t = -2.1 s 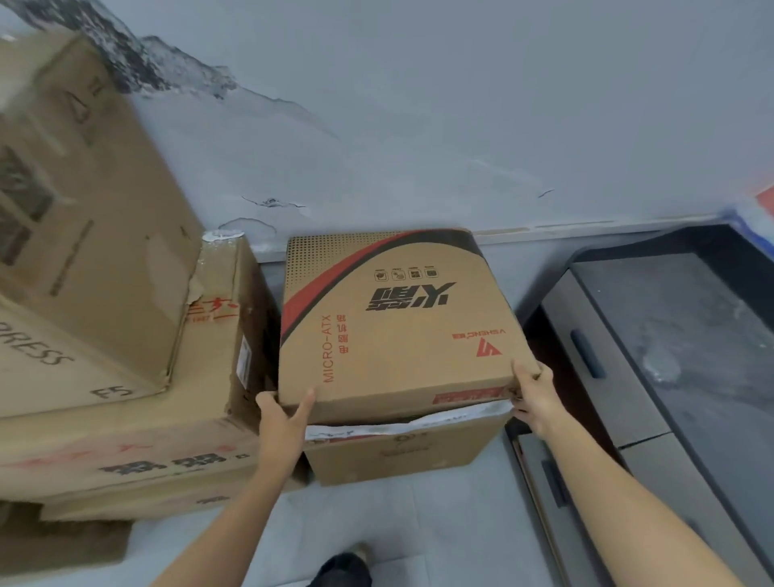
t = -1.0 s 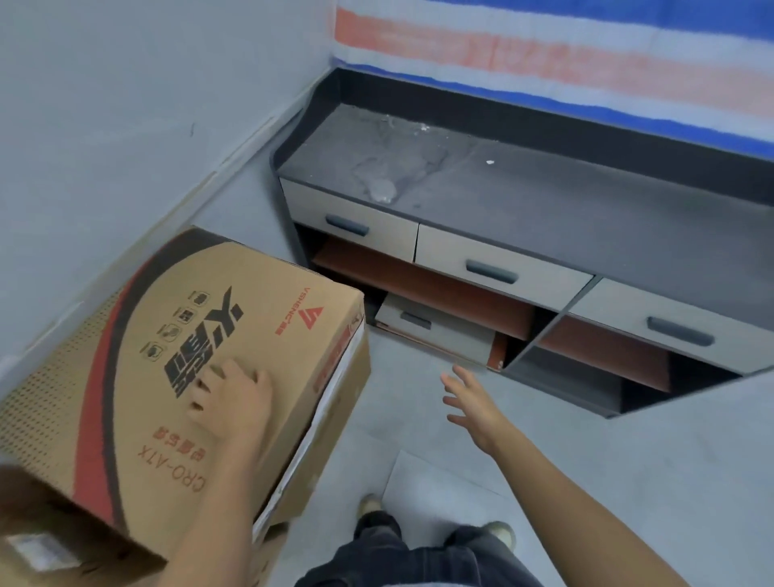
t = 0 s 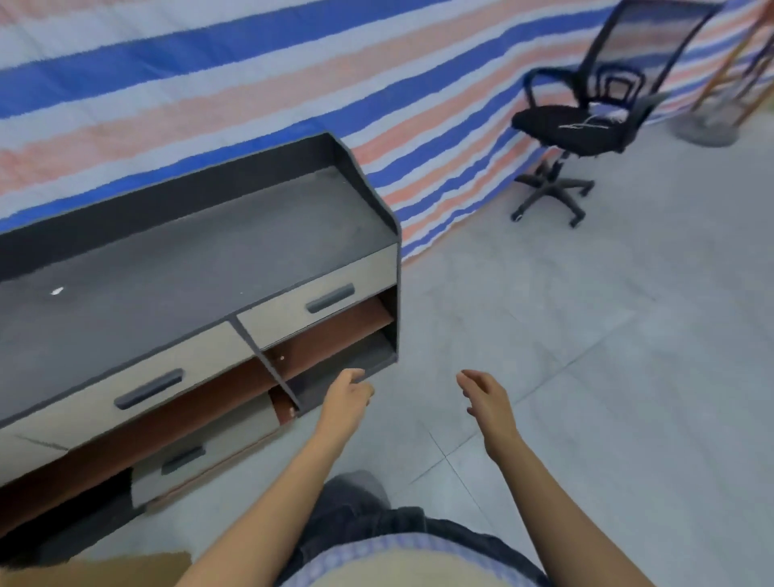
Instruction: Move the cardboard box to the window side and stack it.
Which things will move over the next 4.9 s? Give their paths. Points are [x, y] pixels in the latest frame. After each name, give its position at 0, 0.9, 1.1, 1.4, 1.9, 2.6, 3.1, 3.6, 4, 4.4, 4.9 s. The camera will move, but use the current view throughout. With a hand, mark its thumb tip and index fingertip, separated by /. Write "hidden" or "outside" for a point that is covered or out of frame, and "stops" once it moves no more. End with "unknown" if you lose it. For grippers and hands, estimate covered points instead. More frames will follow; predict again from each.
left hand: [367, 384]/[363, 371] [575, 246]/[577, 247] [608, 255]/[610, 258] [697, 256]/[700, 259] outside outside outside outside outside outside outside
right hand: [458, 374]/[458, 372] [654, 318]/[656, 324] [674, 345]/[673, 355] [769, 332]/[765, 342] outside outside outside outside outside outside outside

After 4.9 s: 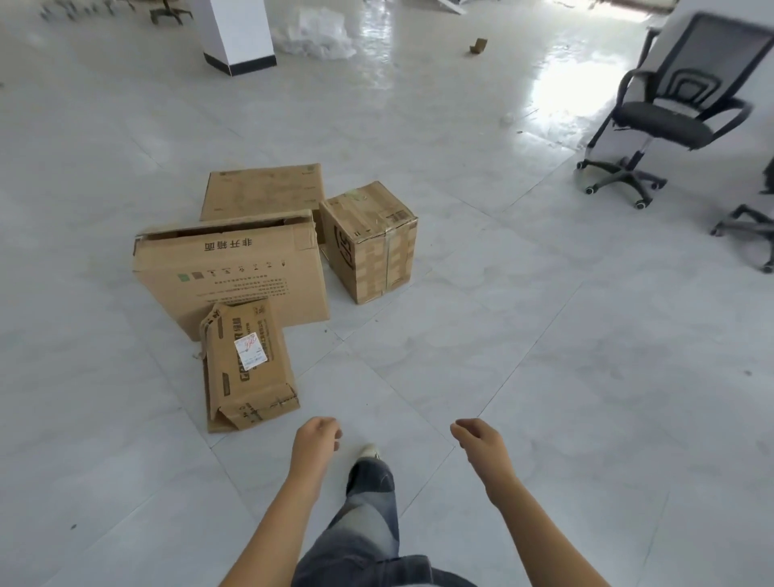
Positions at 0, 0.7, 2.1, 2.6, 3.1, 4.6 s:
taped SF Express cardboard box with loose flaps: [369, 241] [369, 241] [369, 241] [375, 241] [383, 252] [638, 186]
left hand: [332, 423]/[340, 429] [353, 250]/[358, 250] [347, 169]/[348, 163] [342, 184]/[336, 204] [344, 204]/[339, 220] outside
right hand: [452, 426]/[451, 425] [420, 243]/[420, 247] [385, 152]/[386, 157] [372, 177]/[372, 180] [376, 178]/[378, 181] outside

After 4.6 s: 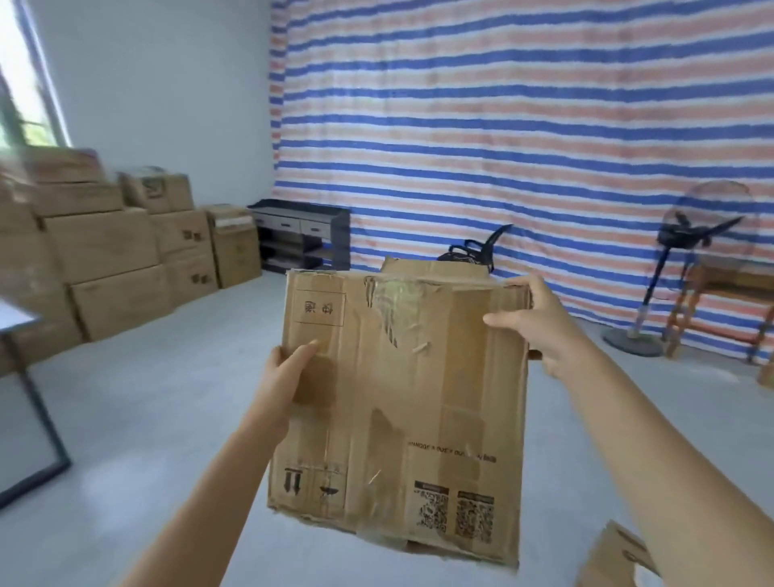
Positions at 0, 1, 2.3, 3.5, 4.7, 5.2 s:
taped SF Express cardboard box with loose flaps: [402, 405] [252, 331] [254, 258] [238, 221] [233, 181] [226, 176]
left hand: [318, 339]/[310, 348] [190, 276]/[182, 291] [227, 225]/[211, 234] [223, 202]/[211, 203] [219, 174]/[211, 173] [211, 175]/[201, 174]
right hand: [480, 310]/[500, 279] [289, 251]/[293, 240] [271, 223]/[279, 219] [252, 202]/[257, 198] [241, 174]/[244, 167] [232, 174]/[234, 167]

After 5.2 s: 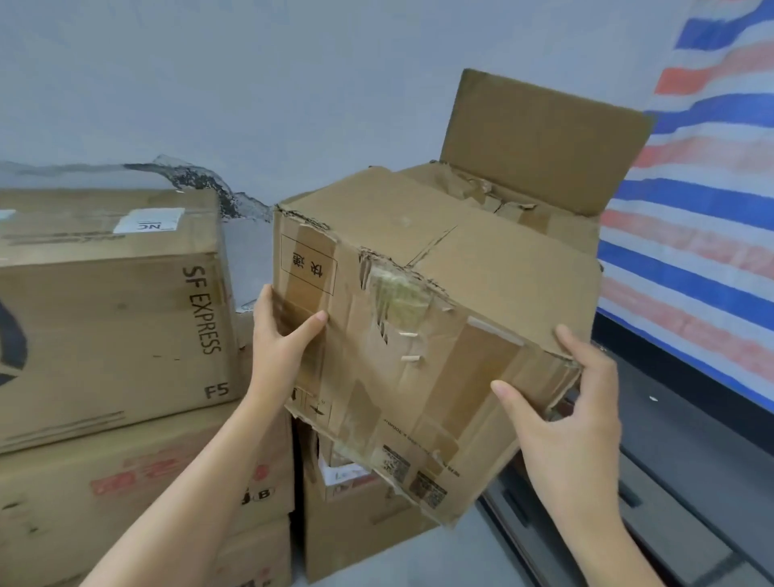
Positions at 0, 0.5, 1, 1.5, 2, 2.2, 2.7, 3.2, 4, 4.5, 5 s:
taped SF Express cardboard box with loose flaps: [435, 327] [386, 291] [377, 278] [382, 279] [384, 285] [383, 284] hidden hidden hidden hidden hidden
left hand: [326, 312]/[281, 277] [320, 269]/[305, 252] [313, 276]/[301, 262] [306, 287]/[309, 285] [327, 344]/[321, 338] [351, 363]/[345, 357] outside outside unknown
right hand: [489, 381]/[549, 337] [402, 311]/[420, 273] [344, 292]/[368, 258] [374, 351]/[368, 304] [390, 349]/[384, 305] [444, 383]/[457, 356] outside unknown

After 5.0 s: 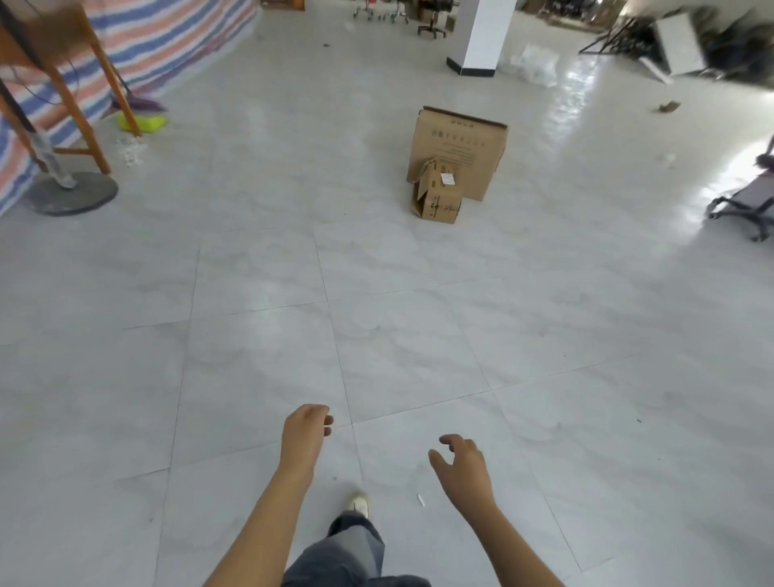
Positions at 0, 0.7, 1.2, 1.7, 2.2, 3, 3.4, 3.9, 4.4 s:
left hand: [324, 412]/[332, 415] [427, 247]/[433, 249] [431, 206]/[438, 204] [419, 136]/[423, 135] [444, 116]/[447, 117] [463, 91]/[466, 89] [452, 101]/[456, 98] [459, 132]/[461, 127] [445, 177]/[440, 185]
right hand: [433, 447]/[440, 433] [491, 259]/[493, 262] [488, 213]/[489, 217] [473, 155]/[475, 159] [495, 124]/[496, 129] [497, 103]/[498, 107] [483, 106]/[481, 111] [466, 124]/[463, 128] [442, 162]/[436, 158]

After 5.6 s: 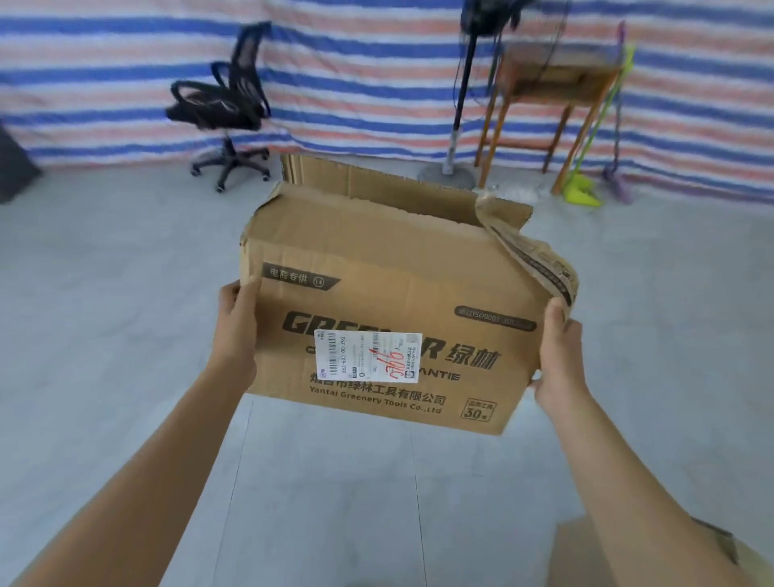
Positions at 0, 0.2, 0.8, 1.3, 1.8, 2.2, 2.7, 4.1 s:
small Greener cardboard box with white label: [397, 309] [321, 245] [13, 116] outside outside outside outside outside
left hand: [254, 277]/[256, 283] [51, 211]/[127, 231] outside outside outside outside outside outside
right hand: [556, 290]/[544, 313] [476, 203]/[482, 229] [152, 17]/[186, 39] outside outside outside outside outside

